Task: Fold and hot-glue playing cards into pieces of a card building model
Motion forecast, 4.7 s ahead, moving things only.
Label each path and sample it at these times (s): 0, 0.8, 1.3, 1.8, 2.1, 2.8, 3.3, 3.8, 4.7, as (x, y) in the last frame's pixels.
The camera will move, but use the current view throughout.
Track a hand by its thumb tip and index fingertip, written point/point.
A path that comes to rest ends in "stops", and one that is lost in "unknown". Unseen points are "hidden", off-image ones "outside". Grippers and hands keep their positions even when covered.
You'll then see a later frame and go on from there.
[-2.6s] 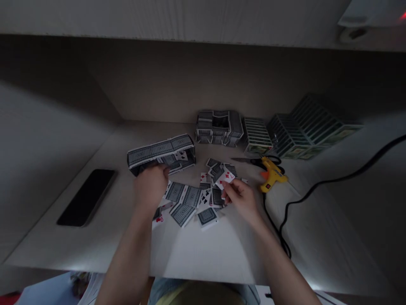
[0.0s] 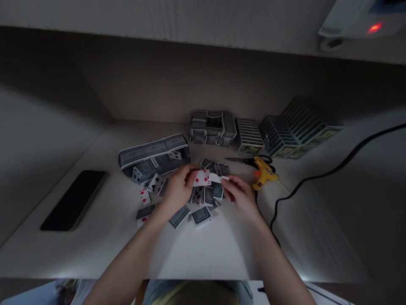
folded seven of diamonds card: (202, 178) (207, 184) (210, 188) (207, 195) (209, 199) (208, 201) (208, 204) (209, 203) (207, 195)
small card strip with black pips: (217, 178) (216, 179) (214, 182) (214, 187) (214, 187) (213, 190) (211, 190) (212, 189) (213, 184)
left hand: (196, 173)/(199, 171) (203, 177)/(204, 175) (203, 185)/(212, 179) (212, 186)/(210, 182) (213, 189)/(212, 187) (216, 193)/(208, 197) (218, 192)/(209, 198) (218, 192)/(208, 198) (210, 183)/(204, 191)
right hand: (223, 181)/(223, 184) (223, 179)/(223, 184) (224, 179)/(224, 184) (219, 183)/(220, 188) (219, 185)/(218, 189) (219, 190)/(213, 189) (218, 190)/(213, 190) (218, 188)/(215, 189) (220, 182)/(218, 184)

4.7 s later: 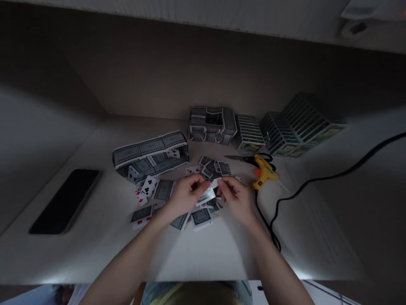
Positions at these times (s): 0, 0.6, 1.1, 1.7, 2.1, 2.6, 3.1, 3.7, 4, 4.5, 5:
yellow hot glue gun: (265, 171) (264, 169) (264, 167) (265, 163) (259, 164) (249, 165) (253, 166) (263, 164) (265, 164) (270, 165) (263, 164)
folded seven of diamonds card: (207, 196) (244, 199) stops
small card strip with black pips: (213, 184) (207, 183) (208, 180) (209, 177) (207, 172) (201, 174) hidden hidden hidden hidden hidden
left hand: (210, 183)/(204, 191) (206, 177)/(207, 175) (204, 176)/(205, 173) (205, 176)/(205, 171) (196, 174)/(199, 169) (175, 173)/(174, 175) (198, 180)/(203, 175) (218, 154)/(218, 155) (206, 151)/(209, 144) (210, 164)/(211, 162) (209, 199)/(215, 198)
right hand: (221, 182)/(218, 184) (258, 178)/(270, 176) unknown

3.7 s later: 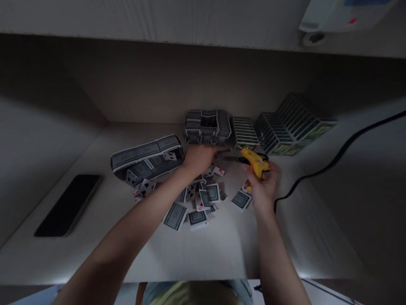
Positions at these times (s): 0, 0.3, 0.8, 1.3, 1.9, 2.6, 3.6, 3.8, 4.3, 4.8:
yellow hot glue gun: (256, 164) (257, 163) (262, 164) (255, 164) (250, 164) (248, 165) stops
long strip of joined cards: (180, 192) (180, 192) (180, 192) (178, 192) (176, 191) (180, 180) (188, 180) stops
folded gray-backed card: (175, 216) (175, 216) (175, 216) (175, 216) (175, 215) (193, 200) (203, 198) (205, 195) stops
folded gray-backed card: (197, 219) (197, 219) (197, 219) (197, 219) (197, 219) (204, 213) (211, 216) stops
folded gray-backed card: (213, 192) (213, 192) (213, 192) (216, 195) (216, 195) (216, 195) (223, 196) stops
small gray card scrap: (210, 209) (210, 209) (210, 209) (210, 209) (210, 209) (217, 223) (217, 232) stops
left hand: (213, 155)/(213, 157) (201, 153)/(204, 146) (206, 166)/(207, 164) (205, 199)/(211, 199) (172, 226)/(181, 192) (194, 212)/(199, 196) (197, 209)/(197, 192) (197, 206)/(199, 192) (188, 197)/(191, 184) (203, 185)/(209, 179)
right hand: (246, 168)/(266, 162) (249, 168)/(268, 163) (256, 167)/(271, 165) (248, 168)/(264, 164) (245, 170)/(260, 163) (241, 170)/(257, 163) stops

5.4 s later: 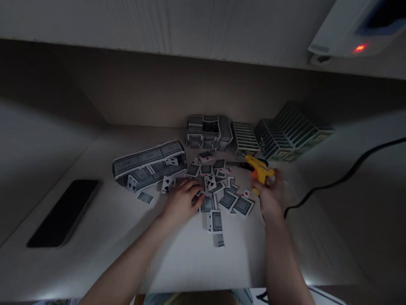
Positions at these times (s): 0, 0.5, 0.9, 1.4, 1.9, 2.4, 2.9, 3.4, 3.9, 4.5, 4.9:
green playing card box: hidden hidden hidden hidden hidden hidden hidden (243, 144) (196, 178) (198, 183) (196, 184)
left hand: (202, 196)/(205, 191) (201, 194)/(202, 190) (202, 195)/(202, 191) (199, 192)/(200, 190) (199, 192)/(200, 191) (200, 193)/(201, 192) (200, 193)/(201, 191) (201, 195)/(199, 174) (190, 184)/(187, 177) (192, 190)/(190, 182) (192, 189)/(190, 182)

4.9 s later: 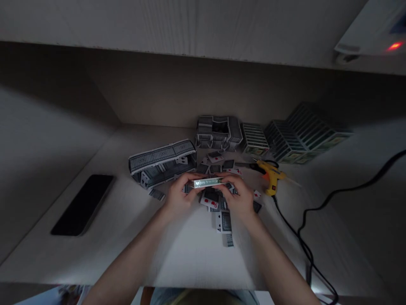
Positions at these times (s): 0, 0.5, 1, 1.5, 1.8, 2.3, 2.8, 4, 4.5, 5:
right hand: (218, 186)/(220, 185) (220, 186)/(217, 181) (225, 180)/(221, 180) (220, 182)/(216, 180) (221, 182)/(217, 184) (225, 177)/(224, 180) (224, 176)/(221, 175) (221, 181)/(214, 170) (224, 185)/(219, 173) (225, 186)/(221, 179)

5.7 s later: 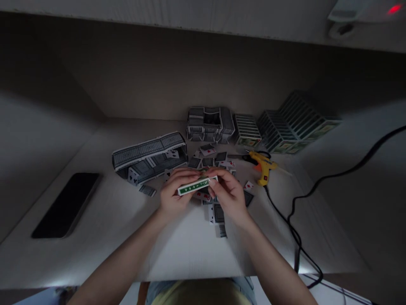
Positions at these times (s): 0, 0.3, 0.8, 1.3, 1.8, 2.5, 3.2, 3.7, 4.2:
green playing card box: (197, 186) (197, 186) (199, 185) (199, 187) (202, 189) (197, 184) (191, 174) (199, 178) (205, 181)
left hand: (199, 188)/(199, 180) (199, 189)/(199, 181) (201, 190)/(199, 181) (204, 193)/(200, 185) (205, 195)/(203, 189) (194, 190)/(192, 187) (193, 179)/(190, 170) (198, 187)/(203, 182) (199, 191)/(210, 187)
right hand: (213, 181)/(209, 177) (212, 182)/(210, 178) (212, 181)/(208, 176) (212, 185)/(209, 185) (217, 180)/(216, 183) (229, 167)/(230, 171) (227, 172)/(217, 170) (211, 186)/(208, 176) (217, 183)/(213, 175)

